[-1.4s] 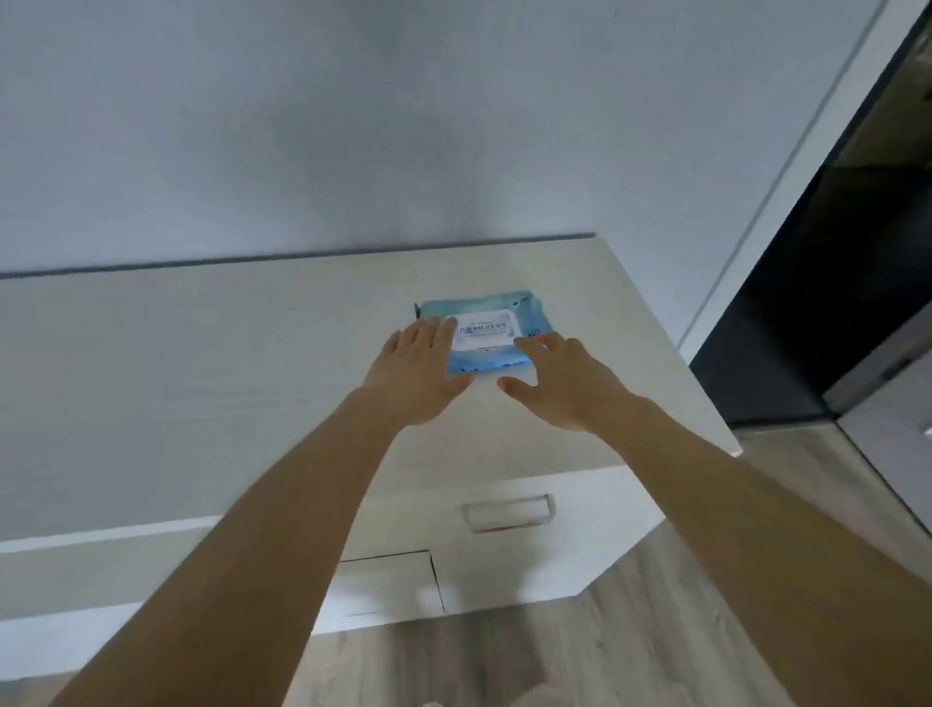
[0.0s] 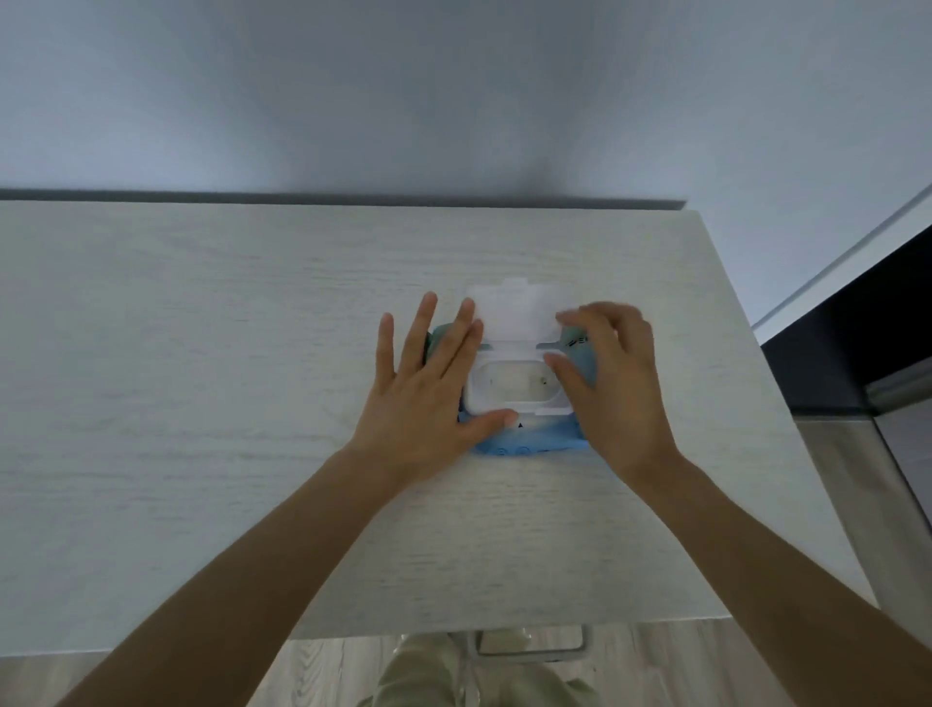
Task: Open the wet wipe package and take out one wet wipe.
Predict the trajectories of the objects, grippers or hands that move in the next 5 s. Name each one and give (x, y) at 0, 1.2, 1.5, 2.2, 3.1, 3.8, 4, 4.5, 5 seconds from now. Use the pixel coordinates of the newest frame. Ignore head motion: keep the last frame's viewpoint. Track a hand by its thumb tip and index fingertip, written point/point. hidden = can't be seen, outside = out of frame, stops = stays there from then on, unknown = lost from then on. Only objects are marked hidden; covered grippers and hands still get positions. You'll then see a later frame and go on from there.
left hand: (512, 406)/(474, 303) (476, 368)/(501, 310) (489, 379)/(485, 337) (499, 395)/(490, 352) (502, 396)/(485, 357) stops
right hand: (553, 353)/(560, 313) (541, 361)/(539, 353) (526, 389)/(527, 378) (527, 380)/(529, 384) (514, 377)/(525, 384) (509, 380)/(516, 380) (505, 382)/(510, 386) (503, 377)/(512, 380) (503, 374)/(508, 362)

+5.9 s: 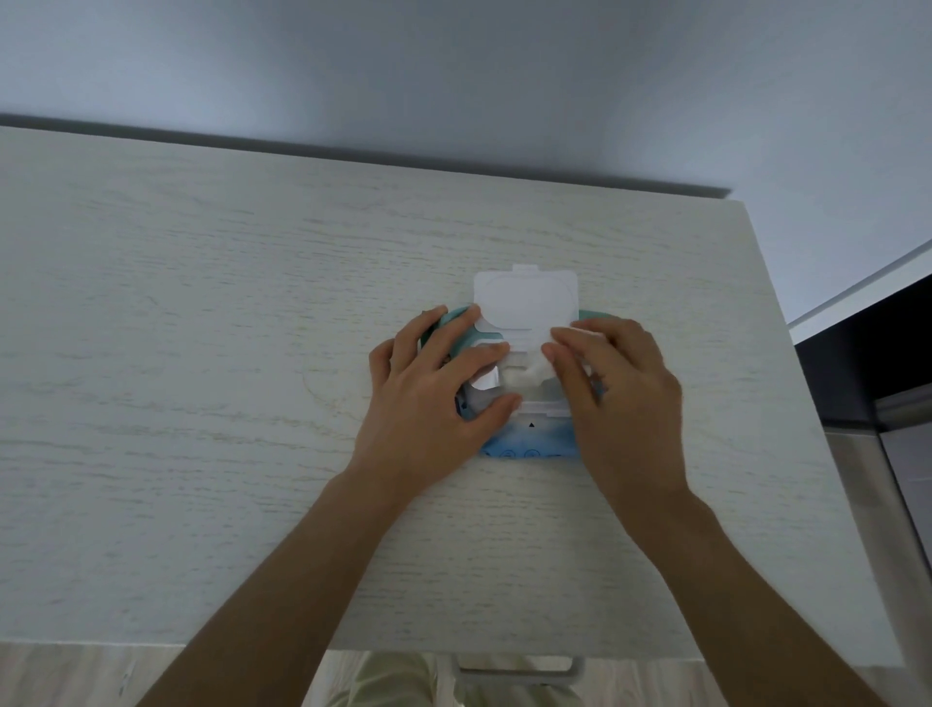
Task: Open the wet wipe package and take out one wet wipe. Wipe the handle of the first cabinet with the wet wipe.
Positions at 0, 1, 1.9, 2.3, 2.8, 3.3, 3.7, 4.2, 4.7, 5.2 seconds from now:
white wet wipe: (539, 369) (577, 374) (633, 390) (640, 407) (662, 457) outside outside outside (573, 694) (585, 697)
left hand: (515, 397)/(498, 352) (521, 397)/(480, 301) (575, 308)/(540, 234) (556, 445)/(531, 392) (574, 510)/(543, 399) outside/(429, 617) outside/(435, 638) (504, 608)/(433, 605) (503, 596)/(423, 614) (500, 593)/(423, 612)
right hand: (557, 345)/(563, 332) (586, 382)/(584, 361) (635, 378)/(637, 363) (640, 404)/(642, 383) (654, 450)/(657, 421) (596, 705)/(589, 675) outside (604, 684)/outside (579, 690)/(580, 700) (589, 695)/outside

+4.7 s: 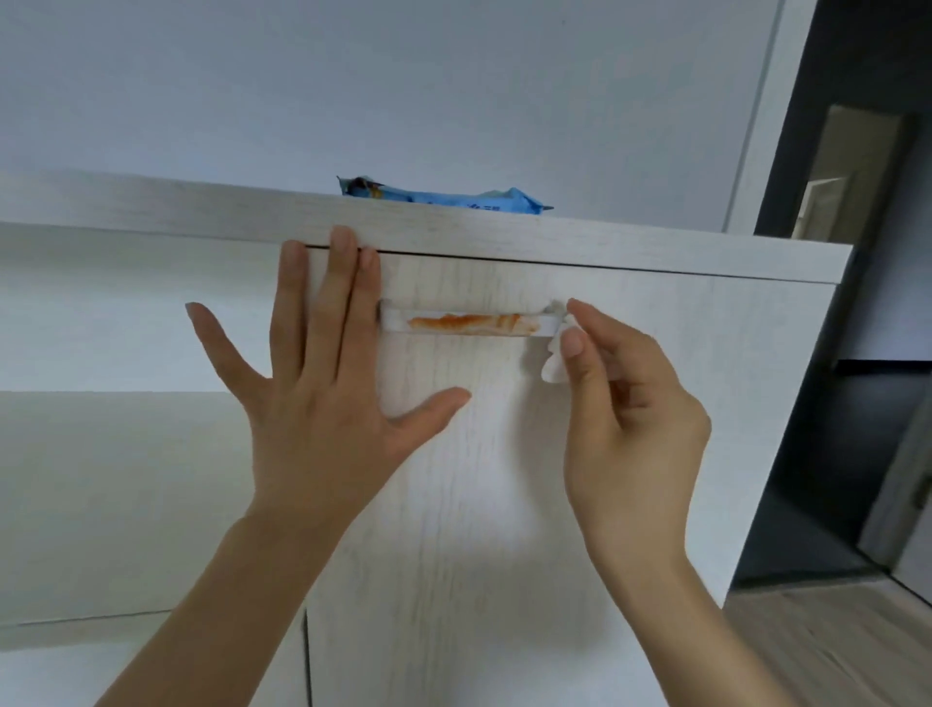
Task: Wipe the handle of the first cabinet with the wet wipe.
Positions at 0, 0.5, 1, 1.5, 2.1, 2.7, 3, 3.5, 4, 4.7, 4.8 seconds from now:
white wet wipe: (568, 354) (576, 321) (569, 353) (569, 329) (565, 339) (565, 337) (561, 329) (552, 334) (547, 336) (533, 330) (517, 337)
right hand: (570, 334)/(565, 299) (581, 319)/(594, 285) (564, 342)/(570, 313) (566, 338)/(584, 296) (556, 334)/(569, 302) (567, 329)/(589, 291) (544, 322)/(566, 289) (531, 328)/(549, 293) (533, 324)/(555, 289) (514, 322)/(529, 290) (498, 327)/(509, 292)

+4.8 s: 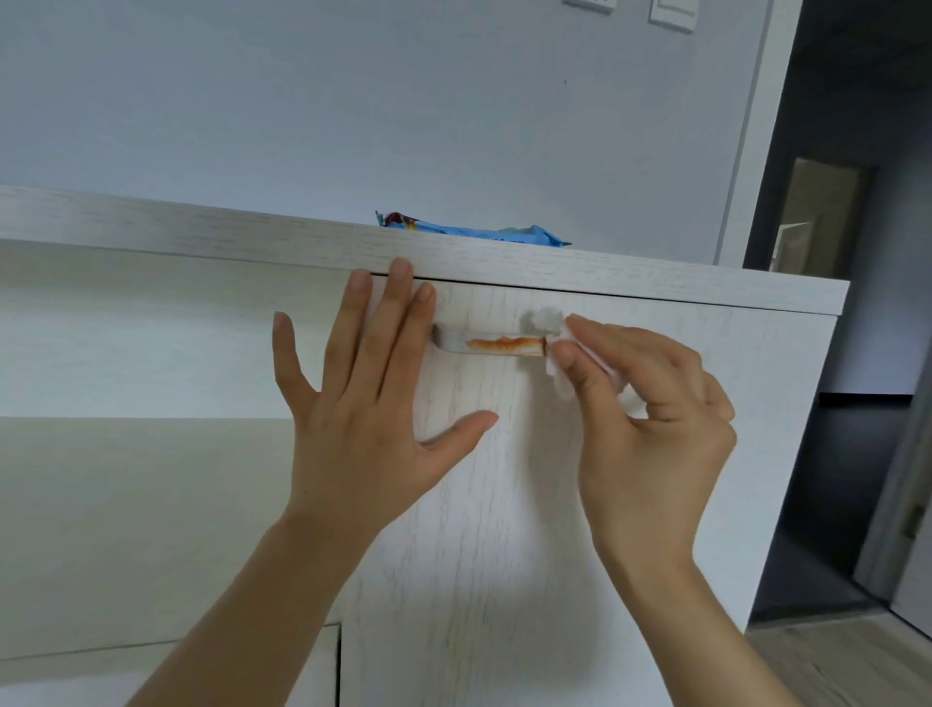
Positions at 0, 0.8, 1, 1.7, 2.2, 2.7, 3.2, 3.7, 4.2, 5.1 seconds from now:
white wet wipe: (572, 357) (574, 355) (557, 353) (555, 354) (538, 347) (573, 348) (540, 353) (526, 345) (534, 339) (501, 345)
right hand: (552, 348)/(568, 316) (561, 349)/(573, 314) (548, 344)/(555, 312) (555, 350)/(562, 314) (533, 357)/(534, 319) (565, 345)/(569, 314) (534, 342)/(531, 313) (522, 335)/(520, 310) (517, 333)/(510, 302) (503, 333)/(498, 307)

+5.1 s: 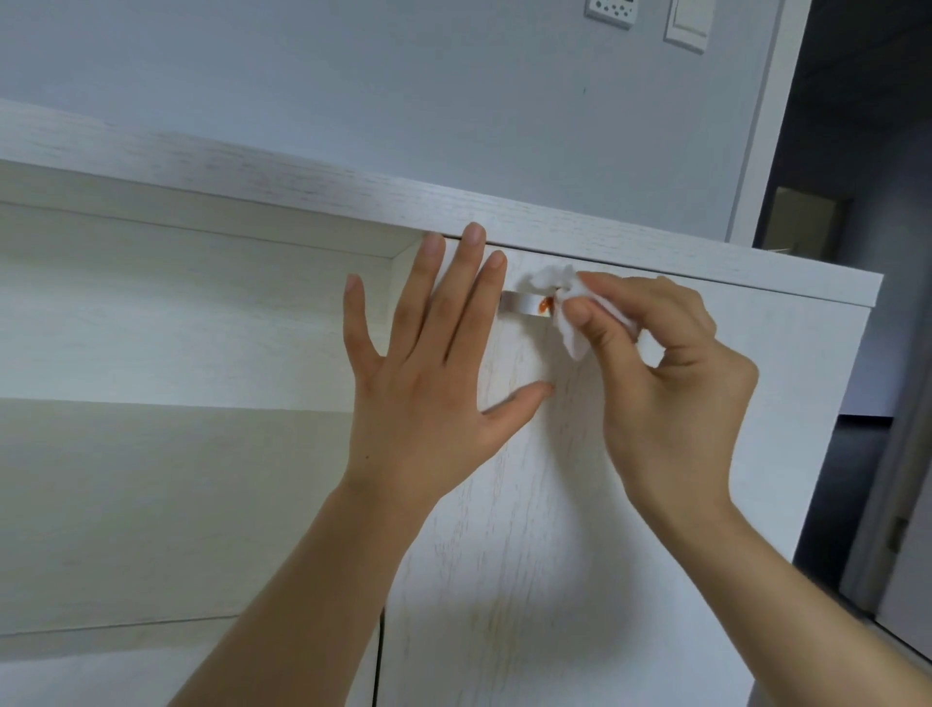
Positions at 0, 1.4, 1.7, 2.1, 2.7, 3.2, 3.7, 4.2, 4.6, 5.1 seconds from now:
white wet wipe: (582, 308) (545, 304) (552, 298) (551, 300) (576, 312) (661, 308) (532, 315) (559, 305) (631, 309) (686, 332)
left hand: (540, 366)/(477, 251) (539, 360)/(473, 248) (538, 364)/(469, 247) (540, 361)/(468, 245) (539, 353)/(467, 248) (538, 367)/(467, 249) (535, 345)/(471, 257) (542, 351)/(468, 249) (537, 368)/(465, 247) (536, 362)/(458, 250)
right hand: (581, 297)/(586, 267) (533, 299)/(535, 270) (551, 283)/(553, 261) (543, 276)/(549, 252) (556, 294)/(574, 272) (652, 284)/(669, 263) (507, 288)/(517, 273) (533, 272)/(554, 263) (617, 282)/(643, 274) (687, 311)/(664, 321)

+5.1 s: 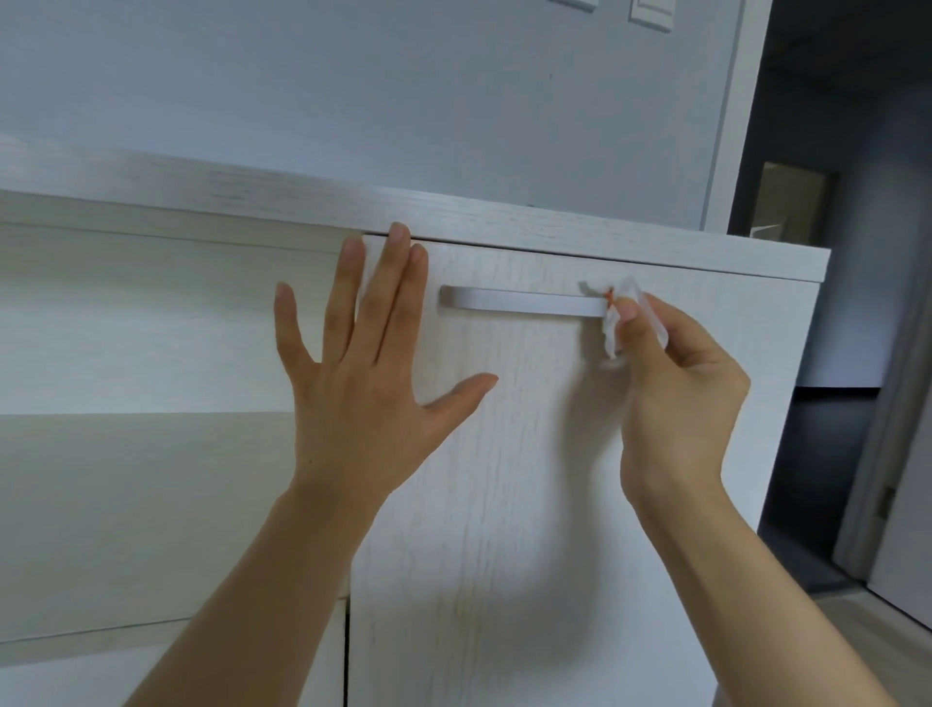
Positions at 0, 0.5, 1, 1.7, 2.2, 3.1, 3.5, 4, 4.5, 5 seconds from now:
white wet wipe: (631, 316) (635, 327) (579, 369) (197, 568) outside outside outside outside outside outside
left hand: (484, 354)/(399, 246) (486, 354)/(399, 245) (462, 379)/(397, 280) (23, 680)/(19, 560) outside outside outside outside outside outside
right hand: (629, 296)/(610, 306) (630, 307)/(638, 293) (578, 362)/(575, 349) (171, 538)/(170, 538) outside outside outside outside outside outside

